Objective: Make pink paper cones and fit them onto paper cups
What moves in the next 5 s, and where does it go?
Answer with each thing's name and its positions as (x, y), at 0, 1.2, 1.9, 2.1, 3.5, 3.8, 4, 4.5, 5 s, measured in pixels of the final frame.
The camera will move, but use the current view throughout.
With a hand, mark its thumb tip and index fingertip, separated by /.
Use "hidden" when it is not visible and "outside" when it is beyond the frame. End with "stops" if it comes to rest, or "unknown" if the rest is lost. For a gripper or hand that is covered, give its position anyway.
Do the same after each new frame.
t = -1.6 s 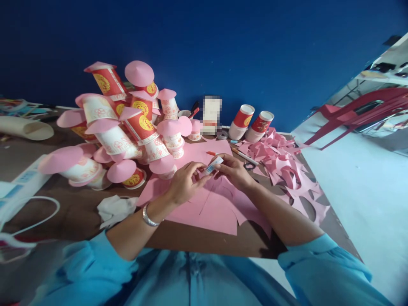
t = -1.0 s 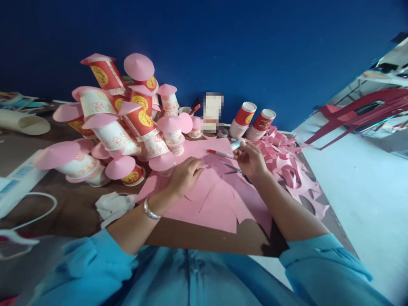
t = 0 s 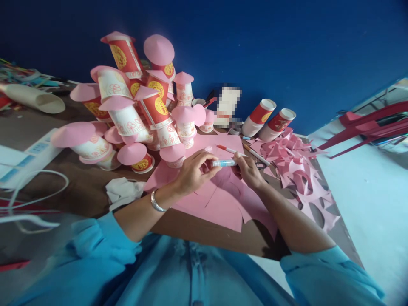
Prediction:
white and blue glue stick: (226, 162) (224, 162) (232, 154) (228, 161) (209, 177) (208, 177) (210, 175) (213, 173) (213, 176)
left hand: (220, 166)/(217, 163) (219, 167)/(216, 163) (217, 169)/(217, 153) (204, 179)/(206, 180) (196, 195)/(198, 191) stops
right hand: (235, 151)/(236, 173) (235, 158)/(230, 168) (236, 155)/(234, 151) (228, 159)/(227, 156) (203, 182)/(204, 178) (204, 181)/(204, 177) (204, 178)/(205, 176) (208, 175)/(210, 175) (209, 177)/(210, 175)

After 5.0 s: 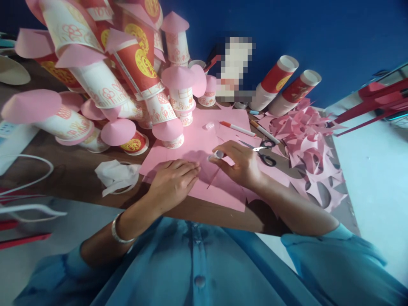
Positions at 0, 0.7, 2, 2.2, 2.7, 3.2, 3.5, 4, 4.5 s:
white and blue glue stick: (216, 156) (218, 155) (223, 149) (226, 146) (216, 152) (251, 124) (243, 125) (226, 139) (221, 142)
left hand: (197, 174)/(202, 171) (198, 175)/(201, 170) (198, 173)/(200, 171) (198, 173)/(201, 170) (198, 173)/(201, 170) (197, 172)/(198, 171) (213, 152)/(210, 139) (229, 142)/(222, 137) (225, 144)/(215, 143)
right hand: (211, 157)/(213, 155) (213, 157)/(214, 157) (218, 150)/(220, 149) (221, 148)/(221, 145) (211, 153)/(212, 153) (259, 119)/(252, 118) (255, 124)/(248, 119) (245, 132)/(231, 133) (236, 138)/(227, 142)

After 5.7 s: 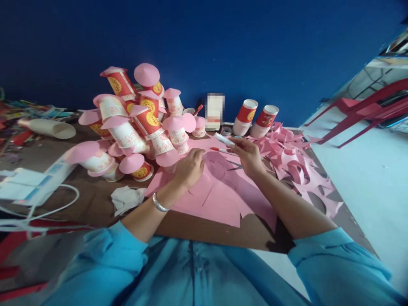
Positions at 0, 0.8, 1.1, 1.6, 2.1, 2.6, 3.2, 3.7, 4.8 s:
white and blue glue stick: (224, 140) (220, 147) (217, 150) (217, 154) (218, 152) (234, 148) hidden hidden (231, 149)
small translucent glue stick cap: (203, 153) (204, 149) (207, 152) (209, 155) (211, 152) (228, 149) hidden hidden (224, 148)
pink paper circle for a cone: (199, 177) (199, 177) (199, 177) (199, 177) (199, 177) (199, 177) (201, 179) (207, 159) (207, 165)
left hand: (200, 160)/(204, 152) (207, 153)/(205, 144) (209, 154)/(206, 146) (208, 158)/(209, 151) (209, 162)/(212, 144) (195, 182)/(200, 167) (196, 180)/(200, 169) (206, 155)/(198, 152) (208, 160)/(202, 165)
right hand: (228, 144)/(227, 139) (227, 146)/(222, 144) (226, 149)/(221, 147) (223, 151)/(218, 151) (223, 148)/(221, 146) (238, 150)/(232, 148) (224, 153)/(220, 153) (215, 162)/(219, 163) (212, 160)/(219, 166)

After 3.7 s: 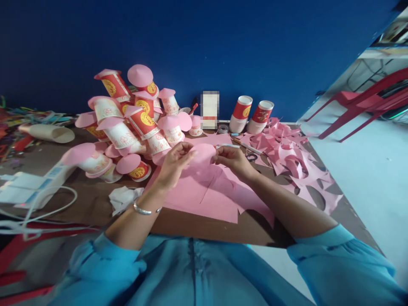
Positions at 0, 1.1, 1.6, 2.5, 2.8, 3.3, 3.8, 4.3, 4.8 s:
pink paper circle for a cone: (201, 156) (203, 163) (202, 164) (203, 169) (203, 168) (204, 162) stops
left hand: (200, 152)/(193, 150) (203, 158)/(198, 163) (204, 157)/(199, 164) (207, 163)/(203, 168) (204, 160)/(204, 167) (205, 166)/(202, 165) (204, 169)/(203, 168) (203, 167)/(200, 168) (203, 166)/(203, 165)
right hand: (210, 158)/(214, 160) (206, 157)/(215, 163) (206, 159)/(214, 165) (203, 165)/(210, 170) (204, 162)/(211, 168) (209, 156)/(213, 163) (204, 168)/(209, 171) (203, 175)/(205, 172) (203, 174)/(202, 170)

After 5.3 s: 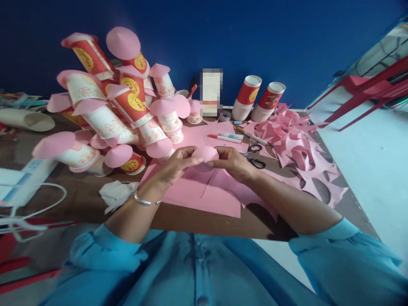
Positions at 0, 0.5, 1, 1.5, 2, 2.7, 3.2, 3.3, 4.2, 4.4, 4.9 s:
left hand: (205, 159)/(205, 156) (202, 156)/(201, 156) (201, 153)/(199, 154) (200, 154)/(198, 154) (205, 157)/(201, 156) (203, 155)/(200, 157) (201, 153)/(196, 157) (201, 152)/(195, 157) stops
right hand: (206, 167)/(204, 159) (208, 162)/(208, 159) (212, 153)/(214, 157) (218, 141)/(214, 152) (206, 166)/(205, 159) (209, 157)/(210, 160) (215, 147)/(216, 154) (214, 146)/(216, 153) (216, 144)/(214, 150) (217, 143)/(217, 151) (214, 146)/(217, 153)

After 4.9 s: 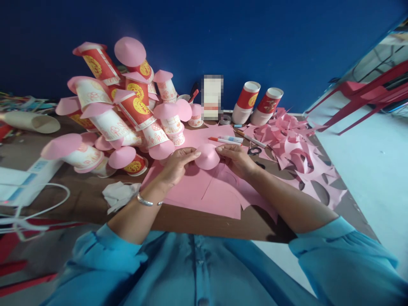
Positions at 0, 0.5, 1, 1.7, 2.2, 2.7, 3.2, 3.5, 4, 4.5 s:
pink paper circle for a cone: (207, 156) (209, 154) (210, 154) (190, 182) (168, 181) (164, 180) stops
left hand: (202, 151)/(198, 158) (202, 150)/(199, 158) (204, 152)/(200, 159) (187, 180)/(182, 178) (160, 185)/(159, 174) (151, 190)/(153, 176) (170, 203)/(177, 199) (171, 201)/(178, 199) (171, 200)/(177, 198) (187, 200)/(194, 195)
right hand: (215, 148)/(218, 155) (220, 141)/(216, 148) (224, 138)/(219, 146) (214, 154)/(214, 157) (213, 155)/(213, 157) (215, 156)/(214, 158) (209, 161)/(210, 161) (215, 168)/(210, 163) (243, 156)/(237, 153) (261, 110)/(259, 101)

